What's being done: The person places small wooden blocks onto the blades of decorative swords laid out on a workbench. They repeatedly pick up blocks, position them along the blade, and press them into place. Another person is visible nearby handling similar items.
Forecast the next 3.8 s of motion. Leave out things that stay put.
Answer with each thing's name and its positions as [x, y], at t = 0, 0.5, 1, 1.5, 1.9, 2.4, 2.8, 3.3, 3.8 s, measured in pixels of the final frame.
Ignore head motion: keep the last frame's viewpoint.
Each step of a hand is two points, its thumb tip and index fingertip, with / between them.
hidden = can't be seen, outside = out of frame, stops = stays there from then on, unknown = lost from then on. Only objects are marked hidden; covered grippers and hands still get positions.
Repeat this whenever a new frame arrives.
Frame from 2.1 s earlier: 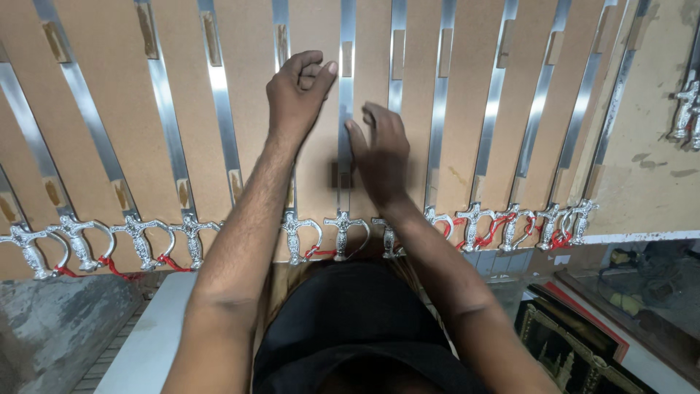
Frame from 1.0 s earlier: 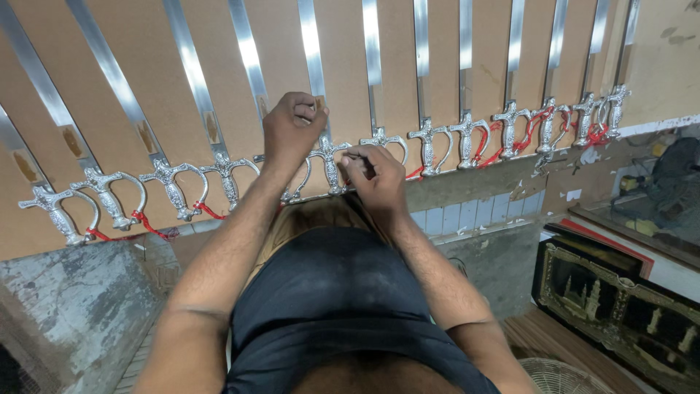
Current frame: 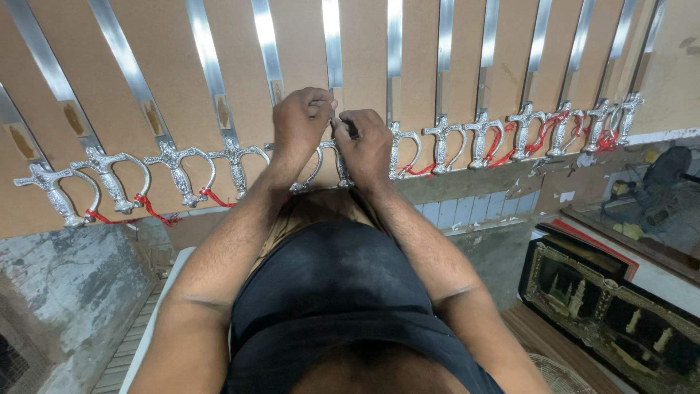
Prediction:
small wooden block: [337, 103] [333, 102] [335, 102] [334, 104] [335, 107] [334, 105] [318, 107] stops
left hand: [331, 102]/[328, 99] [329, 102]/[326, 102] [329, 104]/[326, 104] [331, 106]/[327, 106] [328, 106]/[325, 105] [327, 107]/[325, 103] [322, 101]/[309, 85] outside outside
right hand: [338, 124]/[343, 117] [333, 124]/[338, 118] [344, 116]/[343, 104] [338, 118]/[337, 108] [339, 119]/[336, 110] [339, 119]/[334, 111] [379, 118]/[381, 106] [376, 115]/[375, 101] [317, 8]/outside

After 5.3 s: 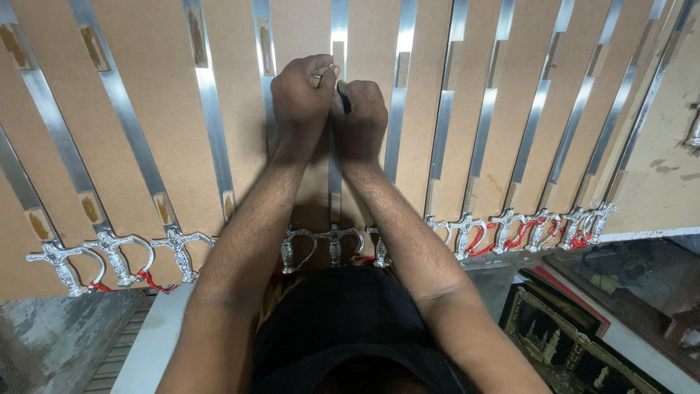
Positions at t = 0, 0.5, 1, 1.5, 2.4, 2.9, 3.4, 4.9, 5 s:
small wooden block: [338, 59] [338, 64] [341, 74] [345, 69] [348, 118] stops
small wooden block: [318, 276] [318, 276] [318, 276] [318, 276] [318, 276] [318, 276] [313, 289] [280, 303] [278, 301]
left hand: [332, 68]/[326, 58] [334, 71]/[327, 62] [338, 74]/[329, 65] [340, 72]/[333, 62] [334, 80]/[316, 64] [310, 239]/[289, 236] [313, 244]/[300, 239] [292, 241]/[290, 236] [292, 239]/[290, 233]
right hand: [337, 87]/[343, 96] [338, 91]/[344, 100] [352, 125]/[355, 101] [353, 123]/[344, 94] [355, 131]/[364, 102] [381, 228]/[382, 214] [370, 224]/[365, 213] [307, 253]/[297, 224] [306, 252]/[295, 224]

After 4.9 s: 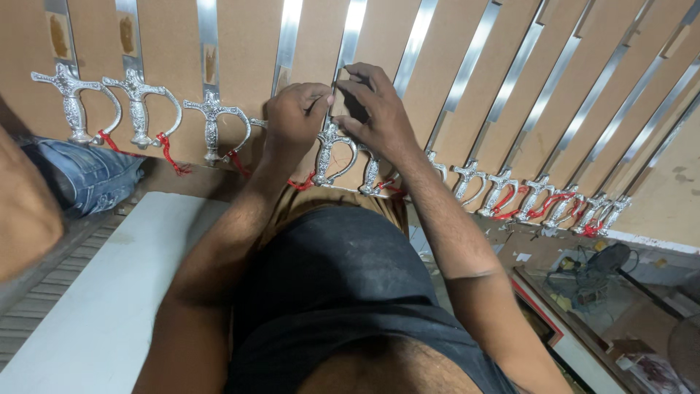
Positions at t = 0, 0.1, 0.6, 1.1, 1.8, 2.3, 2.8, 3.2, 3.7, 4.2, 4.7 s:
small wooden block: [341, 90] [339, 89] [337, 83] [329, 84] [323, 77] [324, 72] [311, 54] stops
left hand: [328, 96]/[327, 91] [329, 94]/[328, 88] [329, 92]/[327, 83] [327, 93]/[322, 83] [323, 91]/[320, 81] [322, 85]/[320, 77] [317, 58]/[305, 36] outside [372, 7]/[374, 21] [331, 10]/[335, 17] outside
right hand: [334, 124]/[337, 82] [334, 122]/[335, 82] [332, 118]/[331, 79] [334, 102]/[326, 83] [327, 91]/[324, 85] [330, 89]/[325, 83] [409, 88]/[419, 65] [423, 96]/[433, 75] [386, 43]/outside [345, 25]/outside [332, 1]/outside

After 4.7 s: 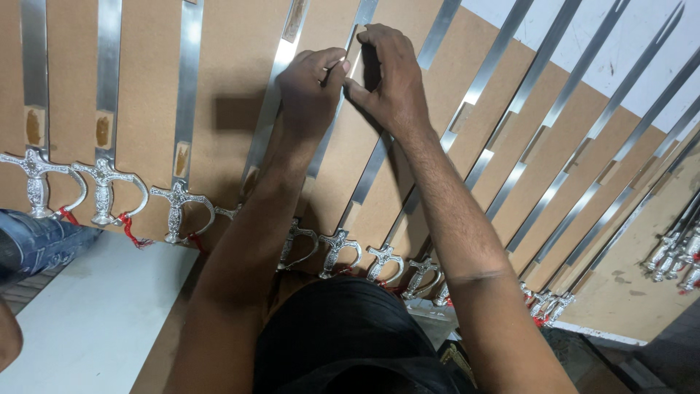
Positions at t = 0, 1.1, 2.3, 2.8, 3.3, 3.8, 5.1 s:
small wooden block: [354, 53] [355, 52] [424, 44] stops
small wooden block: [294, 20] [294, 20] outside [358, 103] [361, 69] [361, 44] [367, 26]
left hand: [342, 61]/[342, 53] [342, 62]/[342, 57] outside [341, 106]/[350, 112] [340, 61]/[351, 66] [351, 48]/[349, 35] [354, 42]/[354, 31]
right hand: [347, 79]/[364, 37] [340, 86]/[362, 35] [388, 215]/[416, 197] [337, 141]/[372, 100] [353, 99]/[373, 58] [353, 79]/[372, 34] [350, 79]/[362, 50]

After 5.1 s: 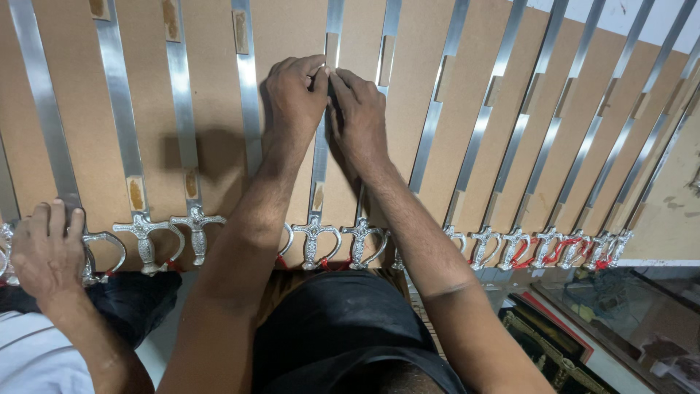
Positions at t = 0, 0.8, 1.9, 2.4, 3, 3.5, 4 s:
small wooden block: [331, 51] [334, 46] [357, 103] hidden hidden hidden hidden
small wooden block: [317, 197] [317, 197] [383, 315] [372, 282] [344, 253] [340, 248] [338, 246]
left hand: [324, 68]/[322, 59] [326, 64]/[323, 55] [348, 237]/[356, 234] [322, 220]/[316, 208] [329, 201]/[327, 196] stops
right hand: [332, 100]/[334, 73] [333, 98]/[336, 67] [353, 267]/[363, 235] [352, 232]/[360, 211] [335, 213]/[339, 185] [335, 214]/[335, 191] [336, 216]/[333, 196]

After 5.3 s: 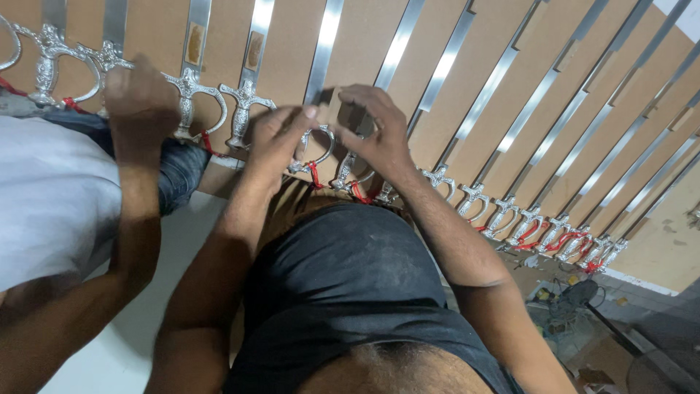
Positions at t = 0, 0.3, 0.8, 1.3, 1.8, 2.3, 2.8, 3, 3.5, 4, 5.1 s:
small wooden block: [327, 106] [315, 85] [312, 80] [310, 80] [311, 80] [312, 79] [314, 76] [316, 74] [319, 72] [321, 69] [288, 36]
left hand: [310, 116]/[309, 116] [294, 93]/[292, 86] [301, 88]/[300, 82] [305, 87]/[304, 83] [307, 89]/[305, 85] [306, 89]/[305, 86] [307, 89]/[307, 86] [308, 89]/[307, 86] [310, 85]/[307, 84] [311, 83]/[308, 80] unknown
right hand: [330, 127]/[339, 94] [317, 108]/[323, 72] [313, 105]/[315, 69] [314, 105]/[314, 67] [314, 106]/[312, 71] [320, 101]/[317, 73] [315, 89]/[318, 80] [316, 95]/[319, 84] [318, 92]/[318, 79] [321, 89]/[319, 76] [382, 96]/[397, 72]

